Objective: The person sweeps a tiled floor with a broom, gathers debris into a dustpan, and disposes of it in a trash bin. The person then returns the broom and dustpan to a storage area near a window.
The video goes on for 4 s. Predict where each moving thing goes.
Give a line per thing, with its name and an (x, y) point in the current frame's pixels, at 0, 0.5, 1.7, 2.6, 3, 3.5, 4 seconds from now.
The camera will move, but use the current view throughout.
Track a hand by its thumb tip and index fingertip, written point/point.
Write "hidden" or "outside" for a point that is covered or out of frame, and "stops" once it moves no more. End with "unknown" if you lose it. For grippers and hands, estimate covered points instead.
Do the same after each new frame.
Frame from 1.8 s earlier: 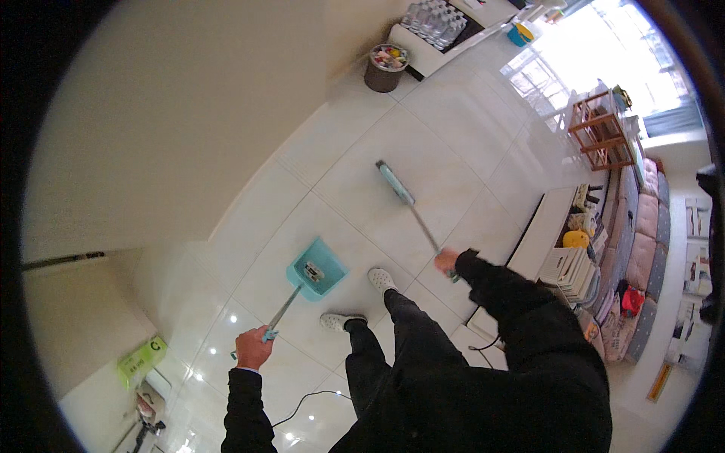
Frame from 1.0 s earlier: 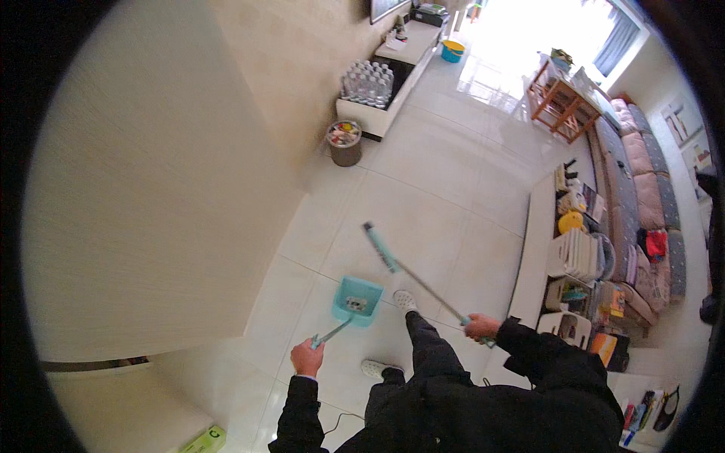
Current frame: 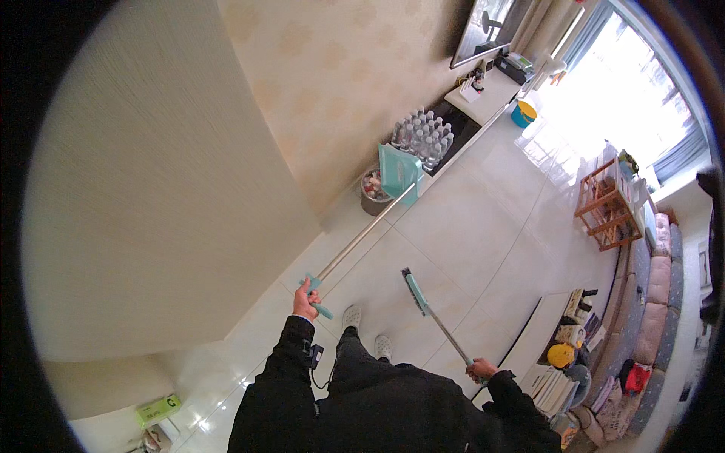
teal broom: (436, 319) (435, 302) (424, 296) (462, 314) (427, 353) outside outside
teal long-handled dustpan: (399, 178) (384, 151) (380, 165) (409, 222) (351, 327) (256, 436) outside
left hand: (305, 277)/(311, 282) (304, 271)/(309, 278) (298, 263)/(303, 270) (315, 336)/(312, 333) (321, 400)/(310, 392) outside outside
right hand: (466, 367)/(466, 373) (465, 360)/(466, 362) (447, 361)/(449, 364) (493, 353)/(493, 360) (460, 357)/(464, 358) (300, 448)/(303, 443) outside

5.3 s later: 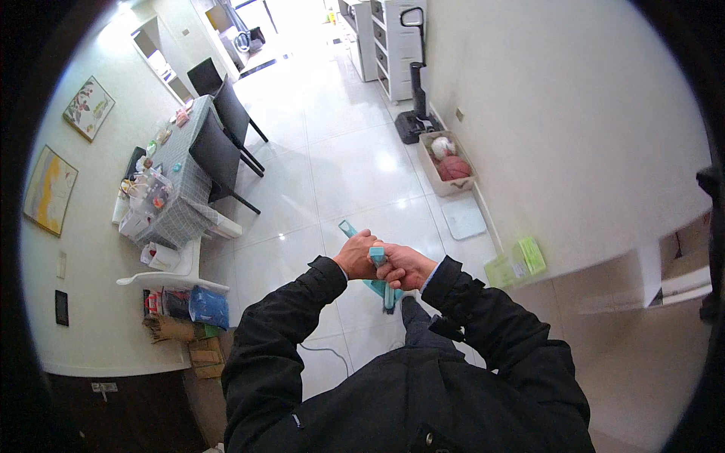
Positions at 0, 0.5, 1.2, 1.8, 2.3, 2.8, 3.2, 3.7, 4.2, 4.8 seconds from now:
teal broom: (385, 283) (316, 136) (290, 68) (276, 48) (278, 31) (283, 14) (292, 6) outside outside outside
teal long-handled dustpan: (377, 288) (319, 124) (297, 70) (286, 46) (284, 31) (286, 14) (292, 7) outside outside (332, 1)
left hand: (385, 268)/(377, 257) (321, 139)/(315, 133) (287, 64)/(281, 66) (268, 47)/(265, 50) (273, 29)/(270, 31) (280, 13)/(277, 16) (292, 5)/(290, 6) outside outside outside
right hand: (374, 242)/(371, 257) (309, 110)/(312, 118) (360, 60)/(358, 65) (324, 25)/(324, 28) (324, 14)/(323, 16) (311, 0)/(311, 2) outside outside stops

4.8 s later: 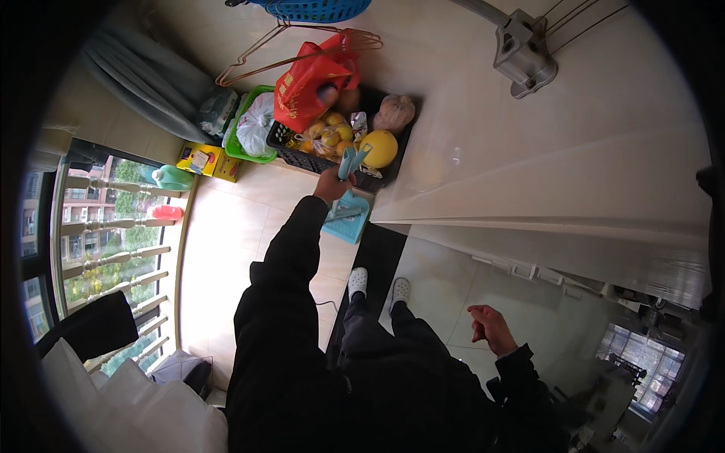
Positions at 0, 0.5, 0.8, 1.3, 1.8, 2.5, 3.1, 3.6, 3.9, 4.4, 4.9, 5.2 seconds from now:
teal broom: (343, 195) (358, 178) (368, 168) (345, 218) hidden hidden hidden hidden hidden hidden hidden hidden
teal long-handled dustpan: (346, 219) (356, 216) (359, 220) (361, 226) hidden hidden hidden hidden hidden hidden hidden hidden
left hand: (350, 184)/(351, 182) (369, 170)/(371, 168) (376, 176)/(371, 163) (355, 253)/(345, 241) (488, 284)/(484, 281) (594, 316)/(594, 313) (611, 291)/(609, 289) (636, 294)/(636, 291) (643, 293)/(642, 290) (641, 269)/(640, 268) (664, 252)/(663, 249) (666, 234)/(665, 232)
right hand: (475, 312)/(470, 312) (473, 318)/(468, 318) (474, 321)/(469, 321) (507, 346)/(500, 344) (553, 389)/(547, 387) (580, 393)/(577, 391) (626, 355)/(624, 354) (633, 351)/(631, 351) (642, 340)/(640, 340) (659, 307)/(657, 307) (668, 282)/(666, 282) (675, 248)/(674, 248)

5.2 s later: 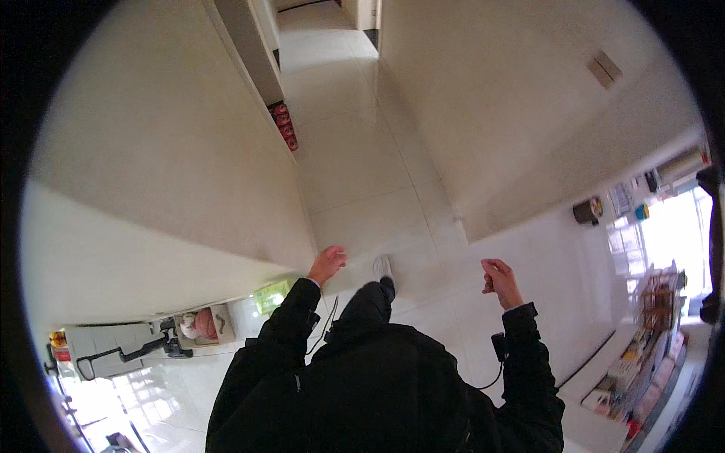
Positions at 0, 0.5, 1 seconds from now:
left hand: (346, 257)/(345, 251) (341, 107)/(339, 108) (287, 68)/(288, 72)
right hand: (486, 263)/(483, 265) (457, 107)/(456, 114) (351, 25)/(352, 30)

